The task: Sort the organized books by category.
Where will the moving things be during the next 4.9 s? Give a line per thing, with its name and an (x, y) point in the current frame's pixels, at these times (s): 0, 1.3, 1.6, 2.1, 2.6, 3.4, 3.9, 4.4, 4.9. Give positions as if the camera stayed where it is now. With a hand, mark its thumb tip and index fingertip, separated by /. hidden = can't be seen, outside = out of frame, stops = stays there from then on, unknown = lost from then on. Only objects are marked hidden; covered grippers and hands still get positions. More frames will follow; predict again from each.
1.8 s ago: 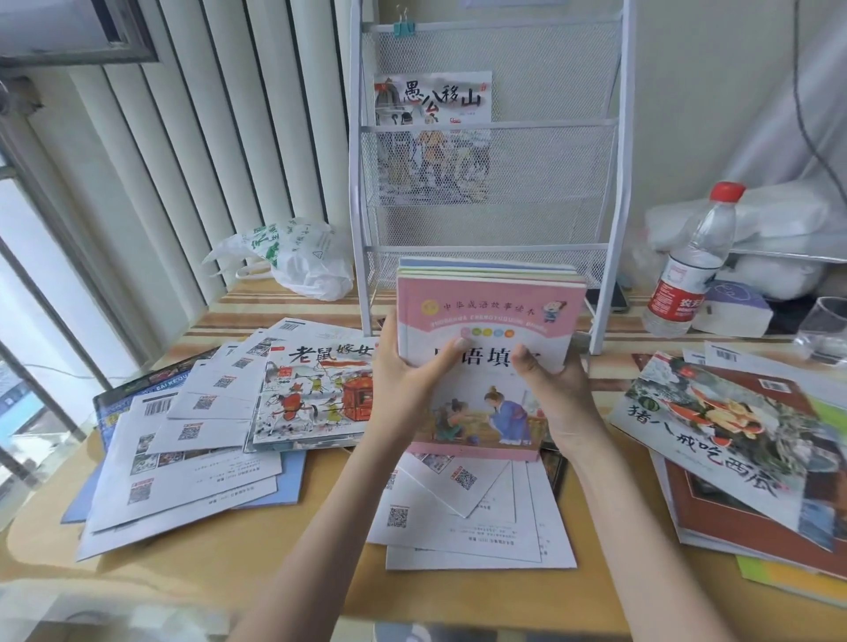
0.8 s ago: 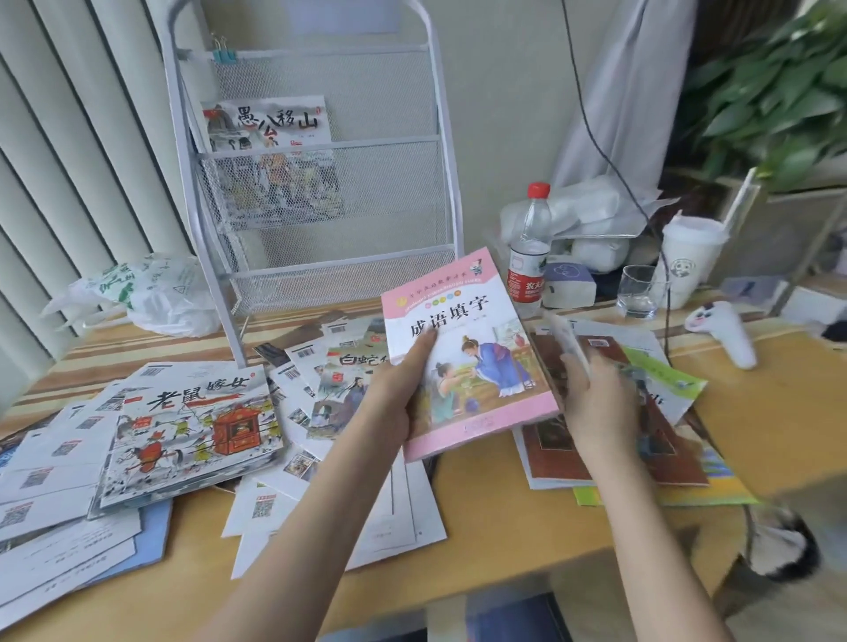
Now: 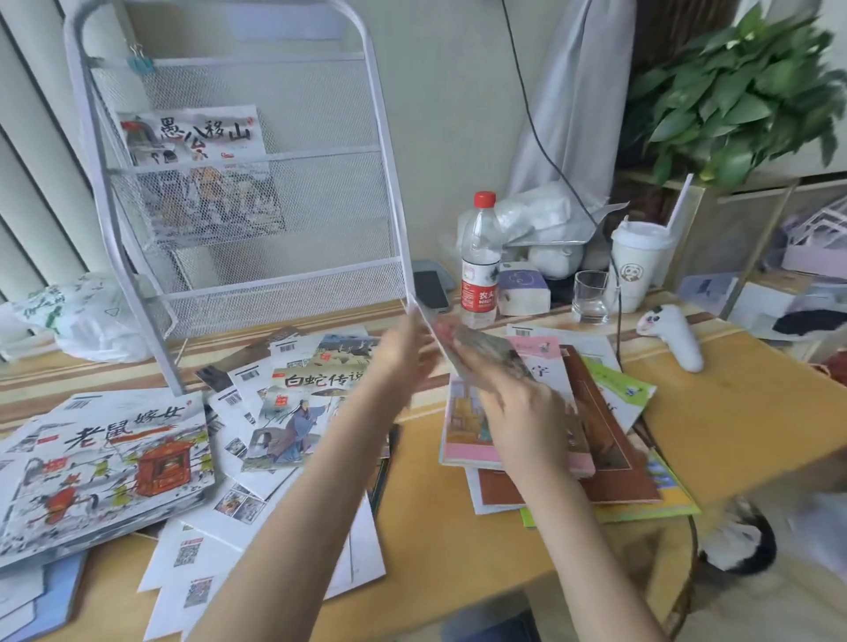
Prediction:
Pigsy eats watermelon picture book: (476, 357) (381, 393) (333, 415) (254, 433) (241, 437) (249, 454) (226, 486) (247, 488) hidden
White Snake picture book: (304, 413) (304, 413) (311, 397) (321, 373) (245, 507) (242, 528) (263, 537) hidden hidden
green Nüwa picture book: (344, 349) (344, 349) (344, 349) (344, 349) (349, 364) (329, 388) (314, 406) (279, 395) (285, 384)
left hand: (420, 309)/(445, 337) (313, 462)/(287, 395) (258, 400)/(258, 384) (228, 405)/(211, 407) (210, 415)/(182, 403) (217, 379)/(236, 377) (263, 405)/(257, 375) (234, 389)/(192, 349) (264, 377)/(251, 361)
right hand: (485, 394)/(463, 339) (414, 350)/(421, 356) (352, 378)/(386, 358) (348, 380)/(355, 353) (344, 378)/(343, 371) unknown

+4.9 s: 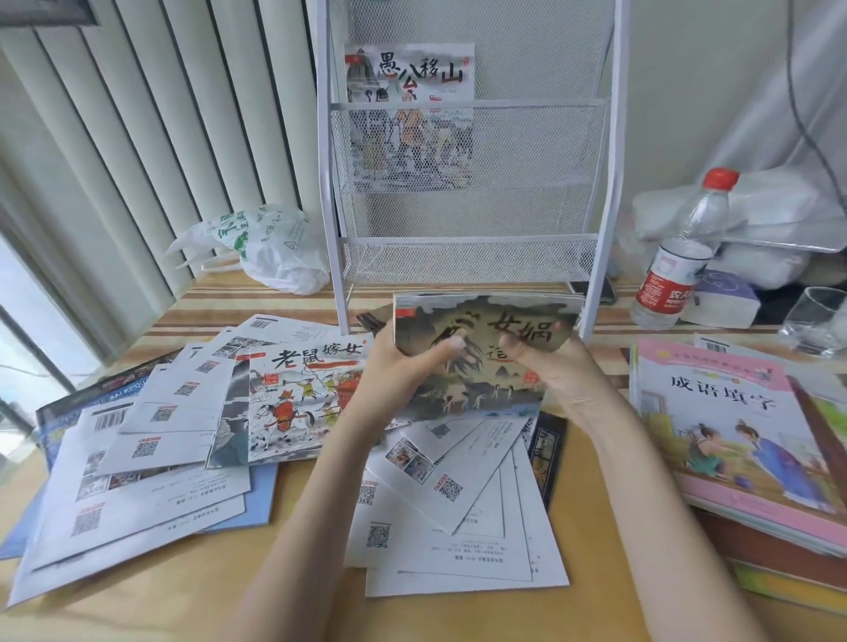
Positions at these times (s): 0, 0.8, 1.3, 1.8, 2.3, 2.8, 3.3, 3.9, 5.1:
green Nüwa picture book: (483, 355) (561, 364) (563, 374) (579, 368) (591, 362) (569, 364) (527, 362) (509, 374) (509, 374)
Cowherd and Weaver Girl book stack: (443, 461) (430, 437) (442, 446) (456, 432) (473, 433) (470, 466) (463, 473) (455, 493) (460, 552)
left hand: (467, 344)/(448, 323) (361, 422)/(374, 379) (451, 440)/(434, 368) (491, 411)/(473, 355) (498, 370)/(479, 328) (503, 416)/(468, 367) (468, 435)/(438, 380) (445, 498)/(410, 412) outside/(467, 536)
right hand: (502, 335)/(513, 313) (572, 327)/(582, 331) (580, 333)/(595, 342) (615, 336)/(638, 339) (631, 345)/(649, 348) (617, 346)/(631, 353) (582, 363)/(600, 360) (516, 411)/(524, 385) (468, 401)/(466, 384)

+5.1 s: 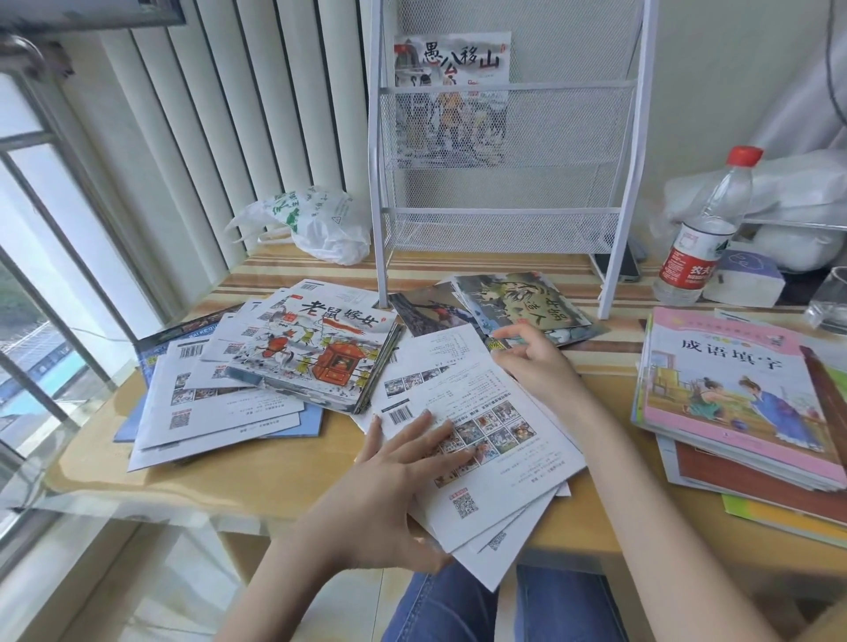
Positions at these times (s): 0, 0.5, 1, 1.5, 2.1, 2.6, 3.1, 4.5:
Cowherd and Weaver Girl book stack: (476, 443) (481, 446) (523, 399) (483, 243) (515, 328) (549, 345) (523, 333) (528, 303)
bird kingdom magazine: (437, 315) (437, 315) (437, 315) (437, 315) (437, 315) (437, 315) hidden (465, 340)
left hand: (451, 555)/(483, 446) (460, 522)/(479, 439) (447, 449)/(461, 379) (451, 231)/(444, 226) (488, 309)/(472, 313) (521, 335)/(508, 343) (508, 288)/(494, 296) (455, 296)/(451, 281)
right hand: (490, 349)/(489, 335) (486, 400)/(490, 376) (537, 363)/(507, 347) (599, 254)/(571, 290) (643, 263)/(607, 295) (658, 313)/(608, 316) (664, 268)/(594, 271) (552, 315)/(547, 324)

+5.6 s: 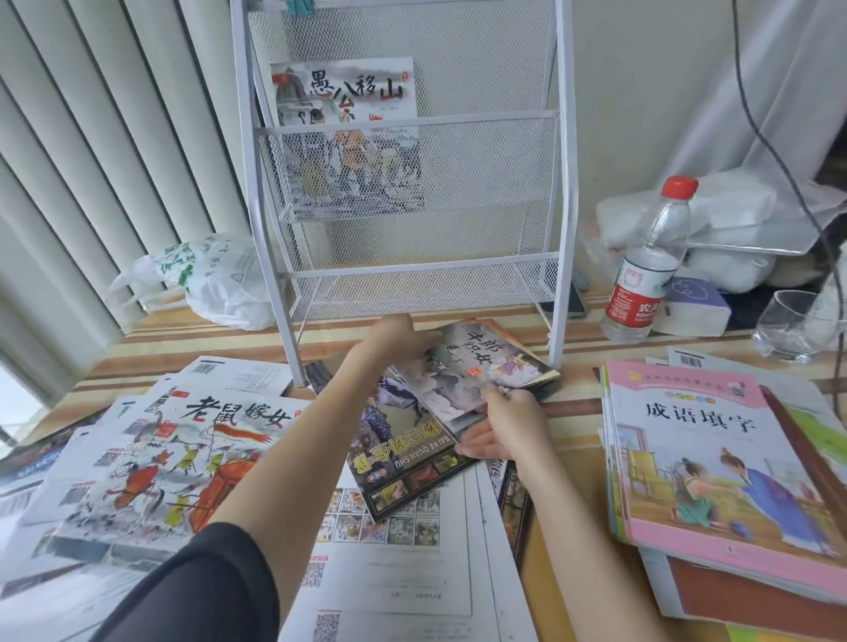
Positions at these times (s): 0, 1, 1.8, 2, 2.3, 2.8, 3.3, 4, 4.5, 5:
Cowherd and Weaver Girl book stack: (476, 368) (435, 443) (415, 424) (448, 427) (485, 426) (525, 458) stops
bird kingdom magazine: (394, 430) (394, 430) (394, 430) (394, 430) (394, 430) (397, 425) (391, 388) (370, 362) (597, 402) (741, 465)
left hand: (439, 333)/(408, 348) (396, 405)/(392, 409) (403, 366)/(390, 375) (420, 388)/(403, 397) (454, 424)/(439, 384) (389, 403)/(346, 377) (362, 388)/(379, 382) (347, 412)/(341, 404) (476, 399)/(495, 381) (634, 440)/(683, 422)
right hand: (485, 384)/(482, 412) (497, 367)/(538, 379) (449, 359)/(476, 347) (486, 386)/(509, 382) (535, 391)/(555, 381) (426, 422)/(436, 369) (408, 438)/(407, 391) (471, 364)/(463, 382) (687, 347)/(570, 360) (807, 466)/(816, 425)

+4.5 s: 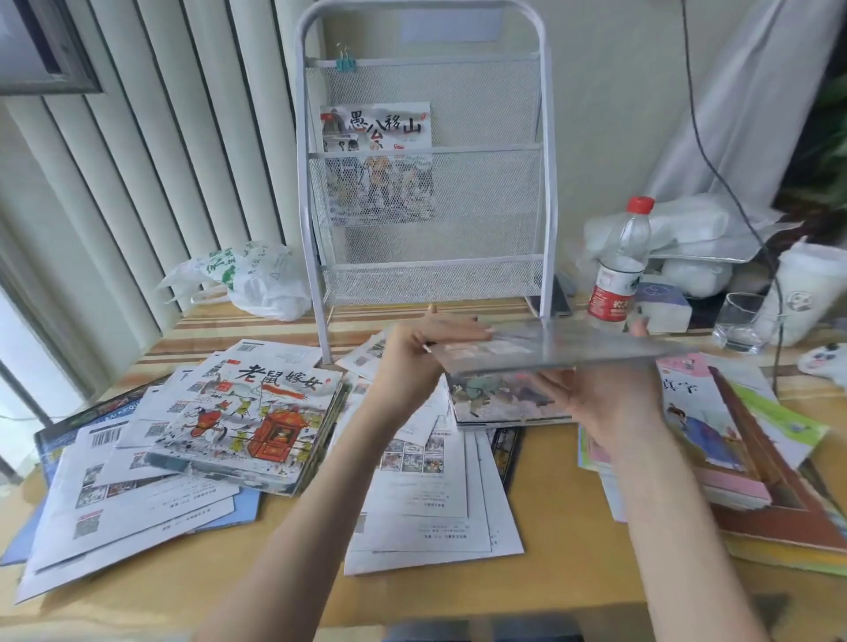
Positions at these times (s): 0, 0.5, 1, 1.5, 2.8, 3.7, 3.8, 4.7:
bird kingdom magazine: (562, 348) (691, 418) (683, 418) stops
Legend of Nian book stack: (417, 479) (417, 479) (417, 479) (405, 459) (403, 449) (402, 461) stops
Mouse Wedding book stack: (254, 420) (254, 420) (254, 420) (254, 420) (231, 431) (227, 454) stops
left hand: (474, 350)/(488, 332) (602, 400)/(641, 386) (453, 375)/(489, 348) (405, 389)/(400, 374) (400, 379)/(370, 381) (336, 459)/(350, 414) (331, 455)/(345, 417) (356, 393)/(351, 392)
right hand: (628, 311)/(544, 322) (735, 417)/(745, 388) (519, 372)/(499, 350) (452, 406)/(441, 383) (468, 414)/(451, 386) (374, 450)/(391, 405) (387, 442)/(394, 406) (402, 499)/(395, 455)

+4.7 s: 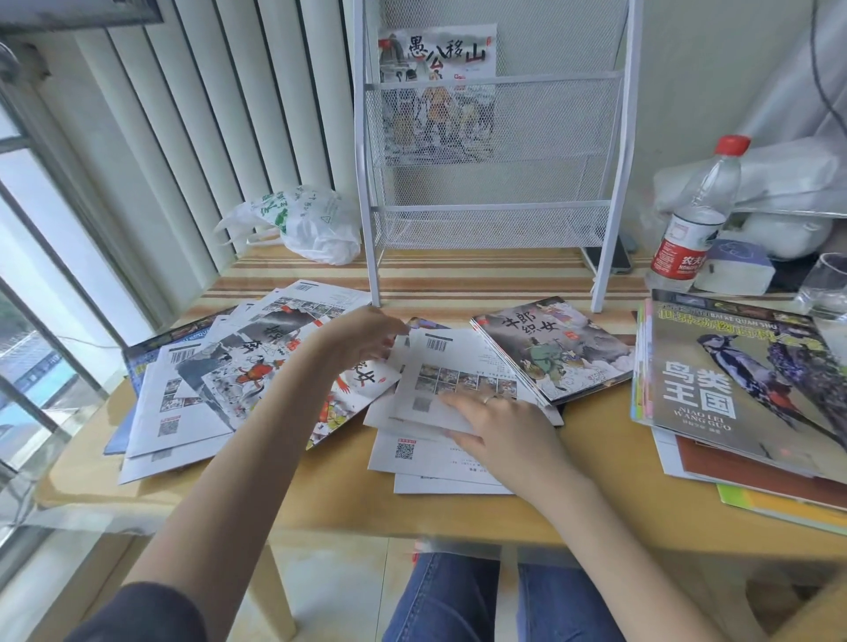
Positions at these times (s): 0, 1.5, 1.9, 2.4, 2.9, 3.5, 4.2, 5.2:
Legend of Nian book stack: (453, 400) (476, 380) (482, 369) (486, 363) (466, 350) (480, 253) (470, 321) (441, 299)
Mouse Wedding book stack: (285, 377) (285, 377) (285, 377) (272, 372) (269, 357) stops
left hand: (405, 334)/(399, 334) (441, 357)/(450, 357) (398, 309)/(413, 303) (381, 385)/(373, 325) (433, 383)/(427, 279) (454, 249)/(449, 253) (377, 222)/(411, 248) (384, 251)/(396, 271)
right hand: (447, 435)/(442, 394) (456, 465)/(442, 404) (496, 426)/(468, 371) (505, 423)/(475, 365) (498, 365)/(457, 337) (540, 225)/(575, 203) (563, 253)/(517, 269) (521, 248)/(494, 254)

